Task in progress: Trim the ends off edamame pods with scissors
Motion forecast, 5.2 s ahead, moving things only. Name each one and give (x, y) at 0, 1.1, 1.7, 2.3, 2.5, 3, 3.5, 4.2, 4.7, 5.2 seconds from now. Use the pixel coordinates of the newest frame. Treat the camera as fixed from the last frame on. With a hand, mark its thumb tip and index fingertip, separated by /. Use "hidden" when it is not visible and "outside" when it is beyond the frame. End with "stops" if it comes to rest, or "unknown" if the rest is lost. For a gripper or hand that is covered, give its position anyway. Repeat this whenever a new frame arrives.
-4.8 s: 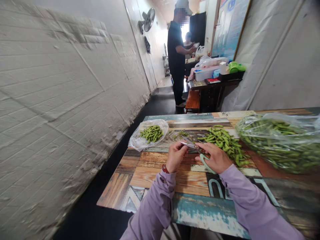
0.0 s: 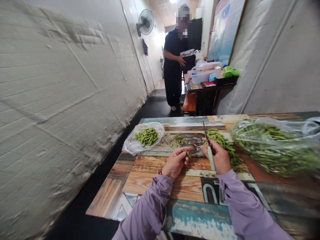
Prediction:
scissors with mint-green handles: (209, 145) (193, 156) (194, 156) (196, 154) (194, 156) stops
handful of green edamame pods: (187, 153) (177, 151) (177, 151) (176, 147) (175, 148) (177, 149) stops
left hand: (188, 152)/(190, 150) (185, 150)/(186, 152) (184, 151)/(185, 154) (178, 147)/(178, 145) (178, 147)/(177, 145) (179, 148)/(179, 146) (179, 148)/(179, 146) (179, 148)/(179, 146) (179, 148)/(181, 148) (178, 146)/(178, 147)
right hand: (201, 147)/(203, 139) (191, 163)/(190, 149) (192, 163)/(190, 151) (192, 159)/(192, 147) (191, 161)/(190, 148) (190, 162)/(189, 148) (191, 161)/(190, 148) (190, 163)/(189, 149) (190, 162)/(189, 149) (190, 160)/(190, 148)

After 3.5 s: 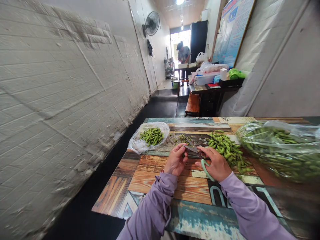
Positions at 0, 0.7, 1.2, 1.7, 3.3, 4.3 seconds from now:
handful of green edamame pods: (184, 149) (185, 150) (186, 150) (185, 149) (195, 149) (185, 151)
left hand: (187, 148)/(186, 146) (187, 148)/(187, 146) (188, 148)/(188, 148) (186, 146)/(185, 147) (198, 153)/(196, 149) (188, 145)/(189, 147)

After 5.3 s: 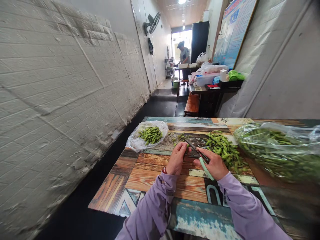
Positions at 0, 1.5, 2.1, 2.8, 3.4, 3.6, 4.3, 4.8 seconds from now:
scissors with mint-green handles: (199, 155) (203, 154) (199, 155) (199, 155) (199, 156) (199, 155) (213, 145) (212, 146)
handful of green edamame pods: (186, 149) (181, 149) (181, 150) (182, 150) (180, 148) (180, 148) (193, 152) (197, 150)
left hand: (188, 144)/(189, 149) (187, 145)/(186, 146) (184, 144)/(183, 143) (188, 147)/(185, 146) (187, 146)/(183, 146) (188, 146)/(183, 146) (197, 147)/(197, 146) (201, 151)/(201, 153)
right hand: (196, 160)/(195, 149) (198, 158)/(198, 148) (196, 162)/(194, 149) (196, 162)/(195, 149) (196, 162)/(195, 151) (196, 162)/(195, 151) (207, 147)/(209, 139) (206, 148)/(208, 139)

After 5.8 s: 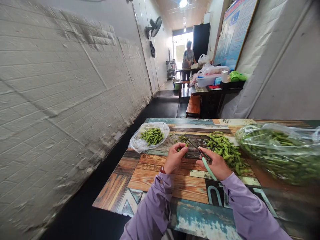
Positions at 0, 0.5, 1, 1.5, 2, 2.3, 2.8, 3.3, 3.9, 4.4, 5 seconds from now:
scissors with mint-green handles: (202, 155) (200, 156) (200, 157) (202, 155) (200, 156) (200, 156) (200, 156) (200, 156) (234, 141) (226, 141) (216, 147)
handful of green edamame pods: (181, 149) (183, 149) (183, 150) (182, 151) (182, 152) (181, 153) (182, 152) (182, 152) (192, 155) (191, 153) (188, 151)
left hand: (189, 148)/(188, 147) (192, 150)/(190, 152) (190, 150)/(189, 151) (184, 144)/(182, 147) (185, 144)/(182, 146) (185, 145)/(182, 146) (185, 144)/(182, 146) (185, 144)/(182, 146) (199, 150)/(198, 149) (210, 153)/(212, 156) (194, 147)/(194, 145)
right hand: (198, 161)/(197, 149) (197, 163)/(195, 151) (197, 163)/(195, 153) (198, 160)/(198, 149) (197, 162)/(196, 150) (197, 163)/(195, 151) (196, 163)/(196, 151) (198, 161)/(196, 151) (224, 141)/(226, 135) (220, 142)/(220, 135) (210, 148)/(211, 140)

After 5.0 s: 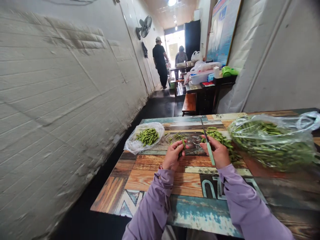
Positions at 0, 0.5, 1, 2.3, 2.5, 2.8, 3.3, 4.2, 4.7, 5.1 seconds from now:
scissors with mint-green handles: (208, 143) (197, 151) (196, 153) (196, 152) (195, 152) (195, 152) (196, 153) (204, 147) (221, 137) (226, 136)
handful of green edamame pods: (182, 149) (175, 146) (178, 146) (180, 151) (179, 152) (180, 152) (180, 152) (147, 132) hidden hidden
left hand: (186, 144)/(187, 142) (183, 144)/(179, 144) (187, 147)/(182, 147) (184, 144)/(182, 145) (184, 144)/(183, 144) (184, 145)/(183, 145) (184, 145)/(181, 146) (153, 131)/(151, 128) outside/(215, 214) (195, 147)/(194, 137)
right hand: (202, 144)/(203, 136) (193, 157)/(193, 145) (192, 159)/(192, 148) (192, 158)/(192, 147) (193, 159)/(191, 147) (193, 159)/(191, 146) (193, 158)/(192, 149) (199, 149)/(200, 140) (213, 139)/(214, 132) (217, 137)/(219, 130)

